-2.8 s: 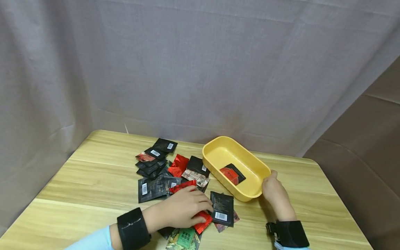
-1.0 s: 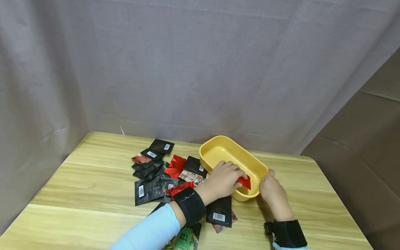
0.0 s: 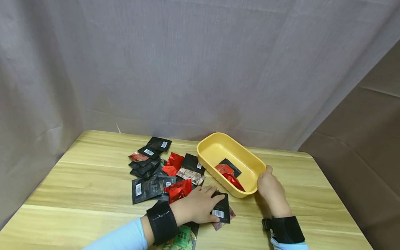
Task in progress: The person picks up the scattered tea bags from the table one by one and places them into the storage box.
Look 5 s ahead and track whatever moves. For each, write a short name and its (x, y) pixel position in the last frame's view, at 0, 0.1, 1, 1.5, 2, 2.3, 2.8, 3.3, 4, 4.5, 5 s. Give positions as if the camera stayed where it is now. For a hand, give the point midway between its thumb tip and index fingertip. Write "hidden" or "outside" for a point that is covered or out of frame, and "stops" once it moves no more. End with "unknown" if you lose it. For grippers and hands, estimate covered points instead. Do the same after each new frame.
black tea bag with barcode: (220, 208) (220, 208) (234, 195) (240, 172) (235, 170) stops
black tea bag with pink picture: (222, 222) (222, 222) (222, 222) (222, 222) (222, 222) (222, 222) (221, 215) (220, 215) (239, 204) (241, 176) (235, 174)
left hand: (230, 208) (230, 209) (244, 196) (249, 174) (247, 173) (248, 179) (234, 211) (225, 215) (240, 196) (242, 171) (239, 174)

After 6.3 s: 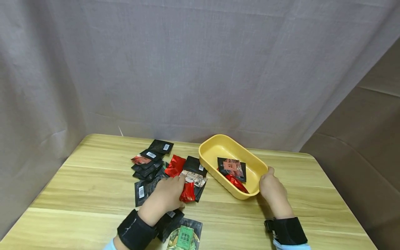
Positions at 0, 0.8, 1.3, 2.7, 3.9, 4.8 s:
crinkled shiny red tea bag: (188, 192) (227, 165) (248, 165) (252, 180) stops
tea bag with green picture: (185, 236) (185, 236) (185, 236) (191, 243) (222, 209) (253, 178)
left hand: (191, 195) (234, 165) (252, 165) (213, 243) (240, 211) (266, 178)

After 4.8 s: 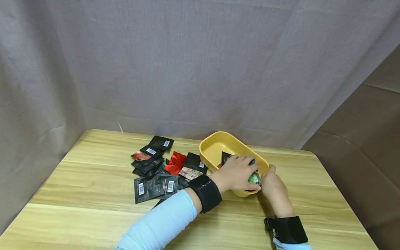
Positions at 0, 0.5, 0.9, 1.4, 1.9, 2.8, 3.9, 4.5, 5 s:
tea bag with green picture: (254, 176) (245, 175) (237, 169) stops
black tea bag with red-orange picture: (164, 212) (164, 212) (164, 212) (164, 212) (172, 219) (161, 218) (242, 170) (242, 170) (239, 159)
left hand: (268, 177) (260, 191) (235, 200) (185, 214) (178, 214) (176, 208) (252, 174) (250, 176) (240, 185)

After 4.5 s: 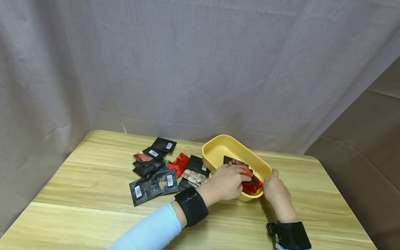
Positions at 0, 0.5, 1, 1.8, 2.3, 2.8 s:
black tea bag with red-orange picture: (245, 173) (241, 163) stops
black tea bag with barcode: (164, 182) (164, 182) (164, 182) (169, 181) (169, 179) (186, 175)
left hand: (252, 180) (243, 188) (190, 190) (172, 190) (173, 184) (191, 176)

